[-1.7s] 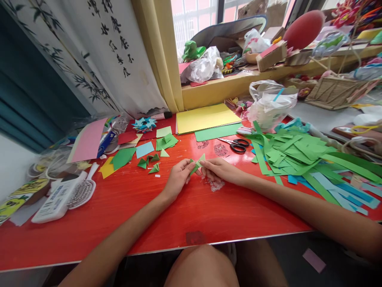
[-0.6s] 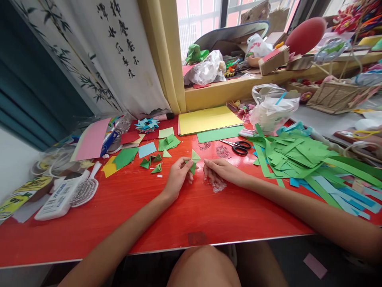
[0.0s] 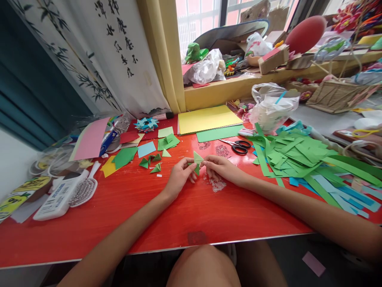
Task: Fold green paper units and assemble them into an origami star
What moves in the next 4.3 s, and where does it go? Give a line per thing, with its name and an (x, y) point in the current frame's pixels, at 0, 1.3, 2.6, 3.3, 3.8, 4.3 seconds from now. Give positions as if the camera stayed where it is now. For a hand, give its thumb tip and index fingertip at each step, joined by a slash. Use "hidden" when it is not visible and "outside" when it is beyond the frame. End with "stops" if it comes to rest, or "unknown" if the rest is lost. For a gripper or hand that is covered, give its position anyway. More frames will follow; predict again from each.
green folded paper unit: (171, 140) (169, 133) (215, 155) (213, 160) stops
right hand: (204, 162)/(204, 169) (171, 133)/(172, 136) (212, 159)/(207, 154) (212, 165)/(212, 169) stops

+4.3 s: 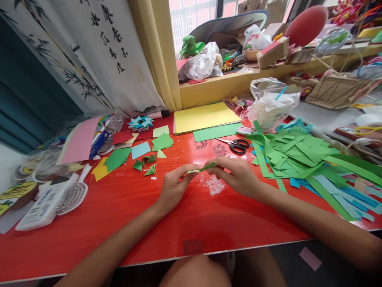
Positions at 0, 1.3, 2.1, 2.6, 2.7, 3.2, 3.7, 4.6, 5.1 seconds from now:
green folded paper unit: (209, 166) (216, 166) (217, 168) (216, 171) (217, 172) (214, 178) (216, 171) (214, 177) (210, 178)
left hand: (195, 173)/(200, 169) (200, 176)/(200, 180) (200, 179)/(199, 185) (200, 179)/(202, 183) (199, 179)/(203, 180) (198, 179)/(206, 171) (201, 180)/(203, 180) (201, 183)/(205, 182) (196, 182)/(199, 183)
right hand: (210, 168)/(207, 172) (209, 172)/(217, 186) (210, 175)/(223, 185) (209, 177)/(220, 186) (210, 177)/(216, 184) (212, 179)/(212, 178) (210, 176)/(213, 182) (209, 184)/(212, 195) (207, 183)/(211, 194)

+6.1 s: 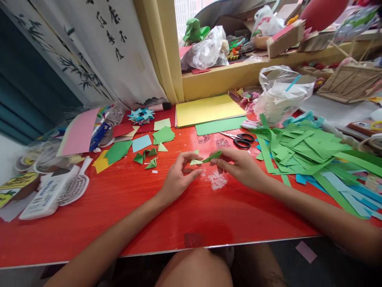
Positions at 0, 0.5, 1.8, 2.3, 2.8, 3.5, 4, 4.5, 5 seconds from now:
left hand: (202, 170)/(200, 161) (195, 164)/(195, 158) stops

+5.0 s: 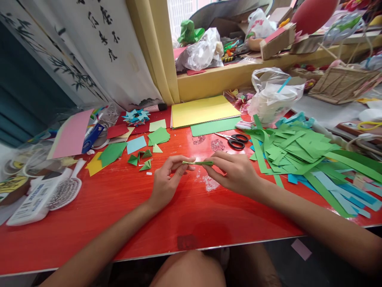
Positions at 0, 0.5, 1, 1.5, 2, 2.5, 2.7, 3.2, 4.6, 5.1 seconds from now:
two-tone green origami piece: (188, 163) (188, 164) (188, 165) (189, 166) (190, 162) (189, 172) (191, 173) (192, 176) (180, 172) (181, 167)
green folded paper unit: (204, 163) (204, 167) (205, 170) (205, 170) (204, 159) (203, 165) (204, 166) (203, 169) (184, 156) (187, 176)
light green folded paper unit: (146, 165) (146, 165) (146, 165) (146, 165) (146, 165) (146, 165) (146, 165) (146, 165) hidden (179, 156)
left hand: (187, 167)/(188, 162) (187, 167)/(187, 161) (187, 169)/(187, 162) (188, 170)/(188, 162) (189, 166)/(186, 158) (190, 166)/(191, 166) (192, 168)/(194, 170) (196, 171)/(195, 176) (174, 159)/(176, 167) (171, 155)/(174, 163)
right hand: (208, 166)/(206, 165) (207, 169)/(203, 167) (210, 170)/(198, 167) (210, 169)/(197, 165) (204, 164)/(206, 171) (199, 167)/(202, 179) (199, 169)/(206, 182) (198, 170)/(207, 184) unknown

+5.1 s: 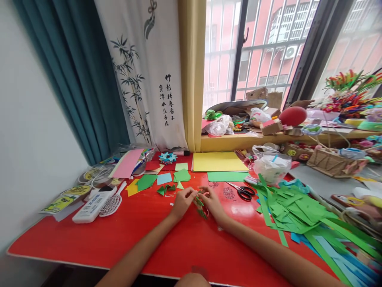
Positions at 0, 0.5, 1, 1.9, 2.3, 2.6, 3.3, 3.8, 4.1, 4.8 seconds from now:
two-tone green origami piece: (199, 204) (199, 209) (199, 209) (199, 209) (199, 211) (196, 205) (195, 194) (197, 192) stops
green folded paper unit: (203, 214) (203, 197) (203, 197) (203, 197) (203, 200) (202, 198) stops
pale green paper triangle: (180, 186) hidden hidden hidden hidden hidden (189, 186) hidden hidden hidden
left hand: (196, 191)/(196, 198) (183, 189)/(185, 182) (180, 189)/(182, 188) (199, 197)/(200, 189) (207, 211)/(203, 205) (204, 204)/(201, 199) (198, 194)/(195, 189) (197, 194)/(195, 192) stops
right hand: (201, 195)/(200, 190) (217, 185)/(216, 182) (223, 183)/(222, 181) (209, 189)/(205, 188) (218, 182)/(216, 183) (217, 183)/(215, 183) (208, 193)/(204, 192) (208, 194)/(203, 194) stops

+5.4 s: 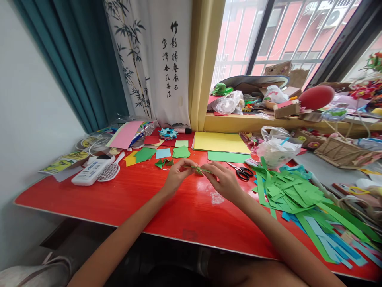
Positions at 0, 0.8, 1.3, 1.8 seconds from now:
two-tone green origami piece: (196, 170) (196, 171) (196, 177) (194, 183)

